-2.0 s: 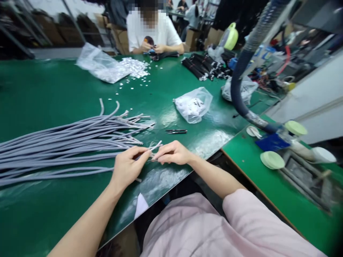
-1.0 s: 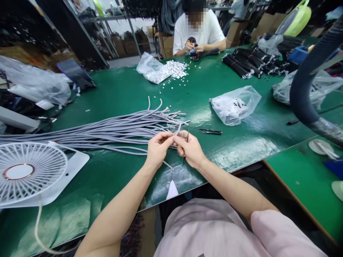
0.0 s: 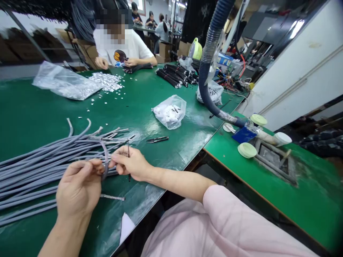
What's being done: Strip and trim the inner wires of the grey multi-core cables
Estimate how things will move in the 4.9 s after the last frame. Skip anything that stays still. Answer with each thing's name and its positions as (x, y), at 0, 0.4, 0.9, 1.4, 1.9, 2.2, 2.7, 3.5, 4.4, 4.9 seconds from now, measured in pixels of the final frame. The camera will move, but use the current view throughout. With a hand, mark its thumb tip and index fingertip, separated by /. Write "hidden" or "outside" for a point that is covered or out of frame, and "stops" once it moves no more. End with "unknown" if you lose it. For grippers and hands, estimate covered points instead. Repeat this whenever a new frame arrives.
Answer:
grey multi-core cable: (51, 202) (70, 185) (56, 205) (53, 206) (57, 205) (66, 202) (77, 199) (80, 197) (74, 201) (71, 203)
black thread snips: (158, 139) (158, 139) (158, 139) (158, 139) (156, 142) (160, 133) (145, 175) (151, 164) (150, 136) (122, 144)
thin black pick tool: (129, 157) (131, 150) (114, 162) (121, 153) (126, 151) (126, 151) (126, 151) (126, 151) hidden hidden
left hand: (96, 162)/(90, 165) (127, 187)/(130, 186) (125, 176)/(115, 172) (112, 169)/(114, 167) (118, 171)/(118, 166) (123, 170)/(127, 172) (130, 173)/(131, 181) (131, 173)/(130, 184) (134, 179)/(135, 186) (127, 175)/(130, 183)
right hand: (105, 156)/(114, 160) (112, 156)/(119, 158) (113, 162)/(122, 162) (135, 149)/(132, 150) (161, 142)/(159, 140) (161, 140)/(161, 135) (144, 178)/(147, 182) (149, 164)/(150, 168) (148, 139)/(149, 139) (117, 148)/(120, 153)

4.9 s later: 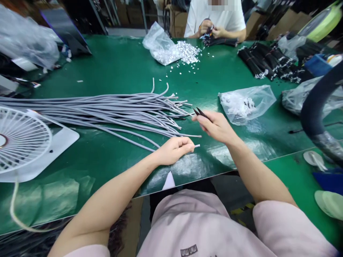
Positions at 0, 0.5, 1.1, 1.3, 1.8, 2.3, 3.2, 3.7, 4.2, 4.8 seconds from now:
black thread snips: (203, 116) (209, 152) (217, 143) (223, 142) (216, 134) (220, 132) (224, 124) (204, 171) (201, 152) (194, 158)
left hand: (195, 146)/(191, 153) (197, 149)/(190, 157) (196, 146)/(194, 148) (196, 148)/(195, 151) (194, 148)/(194, 146) (191, 144)/(193, 136) (191, 141)/(184, 144) (191, 145)/(182, 148) (185, 154)/(178, 158) (185, 156)/(180, 161)
right hand: (196, 118)/(192, 123) (204, 153)/(197, 152) (199, 147)/(199, 151) (204, 144)/(203, 147) (197, 140)/(197, 145) (200, 133)/(201, 140) (197, 127)/(203, 133) (187, 162)/(187, 164) (198, 159)/(189, 151) (191, 169)/(183, 161)

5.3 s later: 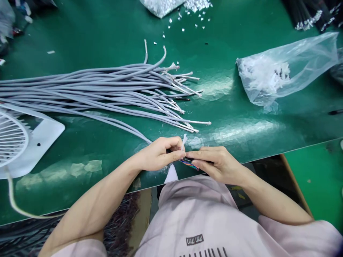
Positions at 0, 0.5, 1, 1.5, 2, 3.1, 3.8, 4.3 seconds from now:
grey multi-core cable: (145, 138) (144, 139) (144, 139) (143, 140) (141, 140) (146, 134) (136, 140) (139, 139)
black thread snips: (196, 160) (195, 160) (193, 156) (192, 157) (194, 153) outside (215, 122) (211, 117)
left hand: (187, 154)/(180, 158) (186, 154)/(181, 158) (186, 152)/(180, 157) (186, 151)/(180, 156) (187, 149)/(179, 154) (201, 131)/(194, 128) (192, 133)/(187, 134) (193, 133)/(185, 127)
right hand: (194, 163)/(183, 155) (193, 162)/(183, 155) (193, 160)/(184, 156) (189, 161)/(184, 162) (192, 158)/(185, 155) (328, 80)/(308, 85) (197, 127)/(195, 129) (195, 121)/(194, 125)

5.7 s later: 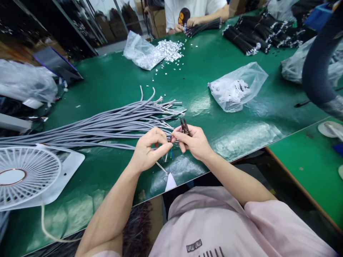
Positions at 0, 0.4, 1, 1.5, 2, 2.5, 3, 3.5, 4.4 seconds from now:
grey multi-core cable: (131, 148) (133, 149) (127, 148) (130, 148) (130, 149) (127, 148) (128, 148) (129, 147) (140, 147)
black thread snips: (185, 128) (183, 134) (179, 140) (176, 144) (174, 147) (172, 149) (173, 147) (180, 139) hidden
left hand: (171, 145)/(167, 150) (172, 152)/(169, 143) (170, 146)/(172, 138) (172, 151)/(176, 142) (171, 153)/(176, 144) (171, 159)/(176, 144) (170, 144)/(173, 142) (165, 135)/(166, 135) (174, 145)/(175, 146)
right hand: (173, 133)/(174, 136) (171, 136)/(172, 139) (180, 127)/(178, 128) (175, 149)/(176, 144) (173, 151)/(176, 145) (171, 154)/(176, 147) (171, 155)/(177, 148) (178, 147)/(182, 142) unknown

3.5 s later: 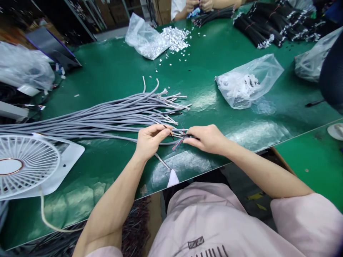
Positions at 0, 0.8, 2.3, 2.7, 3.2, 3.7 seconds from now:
grey multi-core cable: (133, 140) (144, 140) (136, 142) (135, 142) (119, 159) (115, 157)
grey multi-core cable: (162, 162) (162, 162) (162, 162) (162, 162) (162, 162) (124, 143)
black thread snips: (185, 135) hidden (189, 123) (214, 102) (215, 118) (211, 122)
left hand: (171, 130)/(172, 130) (178, 141)/(179, 141) (174, 138)/(177, 136) (174, 137)/(177, 136) (168, 176)/(172, 173) (153, 155)/(155, 150)

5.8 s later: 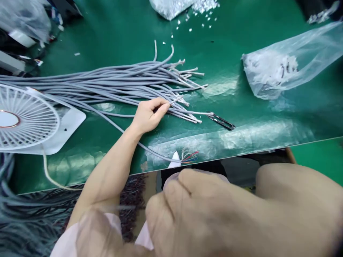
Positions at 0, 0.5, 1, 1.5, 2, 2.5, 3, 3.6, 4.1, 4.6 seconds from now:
thin black pick tool: (190, 94) (191, 102) (192, 112) (192, 114) (184, 118) (190, 116) (167, 125) (183, 110) (176, 112) (183, 114)
left hand: (168, 106)/(169, 108) (170, 108)/(172, 113) (172, 112)/(175, 113) (173, 113)/(176, 113) (173, 112)/(175, 113) (172, 112)/(173, 114) (173, 112)/(173, 115) (166, 105)/(165, 115) (170, 109)/(168, 118) (168, 106)/(166, 116)

